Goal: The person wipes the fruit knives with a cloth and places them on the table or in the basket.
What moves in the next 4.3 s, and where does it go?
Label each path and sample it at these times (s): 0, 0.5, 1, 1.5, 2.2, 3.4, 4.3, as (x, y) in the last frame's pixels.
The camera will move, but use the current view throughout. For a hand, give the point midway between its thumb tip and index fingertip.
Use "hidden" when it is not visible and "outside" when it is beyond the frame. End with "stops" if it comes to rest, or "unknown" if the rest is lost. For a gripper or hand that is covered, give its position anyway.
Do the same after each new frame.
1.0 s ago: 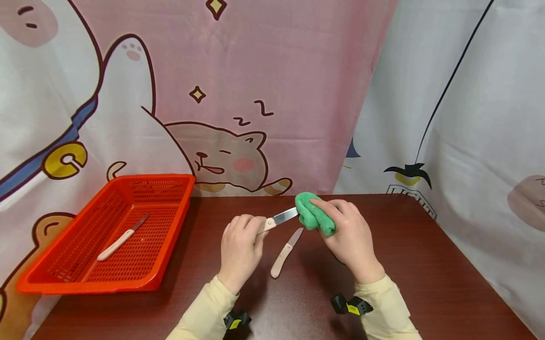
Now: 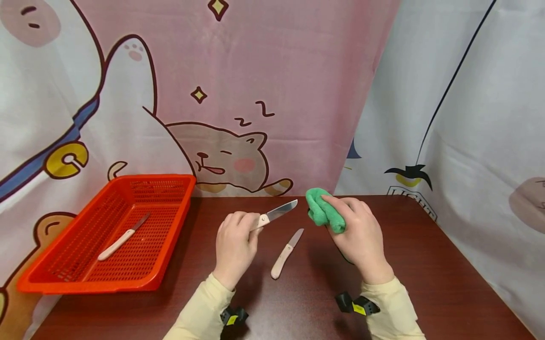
green cloth: (324, 210) (300, 221) (286, 231) (285, 233) (289, 231) (311, 217) (322, 211)
right hand: (331, 211) (313, 221) (299, 230) (297, 230) (300, 229) (320, 217) (331, 212)

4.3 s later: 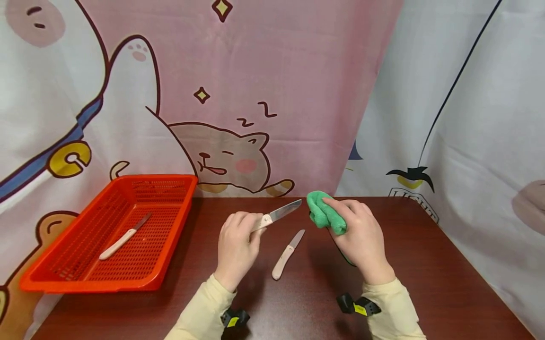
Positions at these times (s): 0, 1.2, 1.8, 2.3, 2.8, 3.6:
fruit knife with pale handle: (269, 218) (253, 201) (206, 177) (170, 173) (152, 182) (151, 195)
left hand: (268, 223) (250, 208) (206, 187) (172, 183) (155, 191) (151, 205)

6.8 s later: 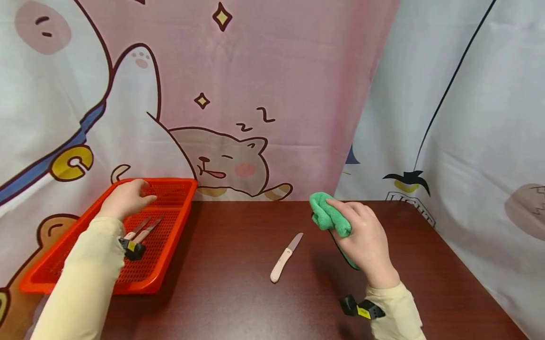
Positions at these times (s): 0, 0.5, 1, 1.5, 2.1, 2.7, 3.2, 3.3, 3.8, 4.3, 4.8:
green cloth: (329, 213) (329, 213) (329, 213) (330, 213) (331, 213) (331, 213) (331, 213) (331, 213) (331, 212) (329, 212) (310, 222)
fruit knife with pale handle: (286, 256) (286, 256) (286, 256) (286, 256) (287, 255) (288, 252) (290, 253) (290, 253) (290, 250) (288, 233) (284, 223)
left hand: (158, 193) (177, 184) (232, 208) (276, 238) (289, 260) (288, 261) (287, 261) (287, 261) (286, 258) (288, 243) (286, 234)

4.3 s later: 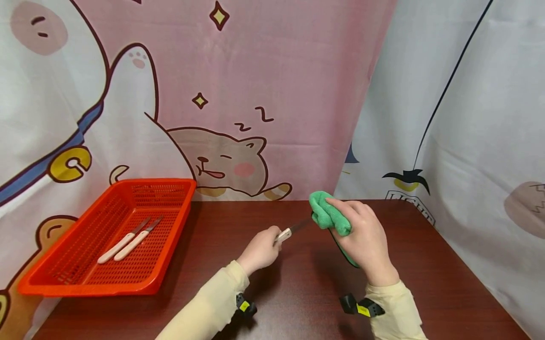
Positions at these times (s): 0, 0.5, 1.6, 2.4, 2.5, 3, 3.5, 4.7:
green cloth: (328, 212) (309, 222) (291, 235) (301, 226) (303, 225) (314, 218) (327, 211) (312, 219)
fruit knife with pale handle: (287, 233) (283, 224) (288, 214) (281, 227) (283, 226) (284, 227) (282, 224) (275, 219)
left hand: (287, 243) (285, 234) (284, 237) (286, 239) (287, 239) (287, 241) (286, 239) (280, 233)
right hand: (336, 214) (319, 222) (301, 234) (313, 226) (316, 224) (324, 220) (336, 213) (323, 219)

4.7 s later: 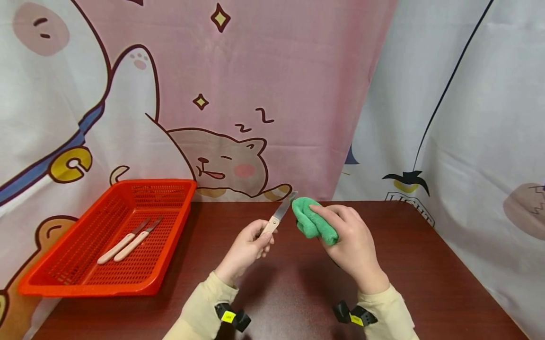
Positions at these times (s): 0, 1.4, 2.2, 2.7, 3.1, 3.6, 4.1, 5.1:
green cloth: (313, 220) (295, 233) (309, 221) (317, 218) (331, 210) (330, 212) (313, 220) (290, 235)
fruit knife with pale handle: (275, 220) (278, 233) (284, 229) (284, 229) (284, 228) (280, 225) (279, 225) (286, 215)
left hand: (280, 234) (287, 241) (289, 242) (289, 242) (288, 242) (285, 239) stops
right hand: (323, 220) (308, 230) (320, 222) (327, 219) (339, 213) (339, 213) (325, 221) (302, 233)

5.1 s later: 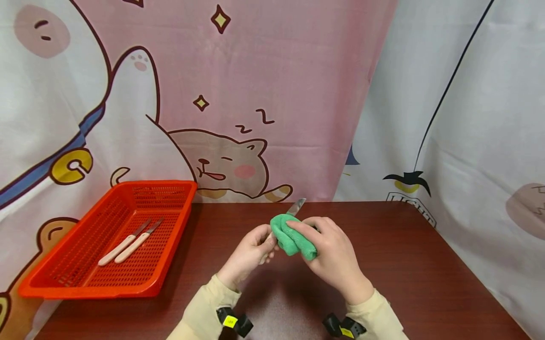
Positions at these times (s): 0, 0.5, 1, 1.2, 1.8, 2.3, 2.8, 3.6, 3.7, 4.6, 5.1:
green cloth: (291, 236) (297, 231) (307, 224) (313, 221) (330, 212) (328, 213) (326, 213) (305, 225) (301, 227) (295, 231) (309, 222)
fruit knife with pale handle: (287, 216) (279, 231) (283, 229) (283, 229) (281, 228) (278, 226) (273, 222) (271, 220) (273, 220) (274, 226) (277, 223)
left hand: (284, 240) (286, 241) (287, 242) (288, 243) (286, 242) (284, 238) (278, 231) (269, 226) (270, 226) (275, 226) (275, 226)
right hand: (303, 234) (310, 230) (319, 224) (323, 222) (339, 215) (337, 215) (335, 215) (317, 226) (313, 228) (306, 230) (319, 223)

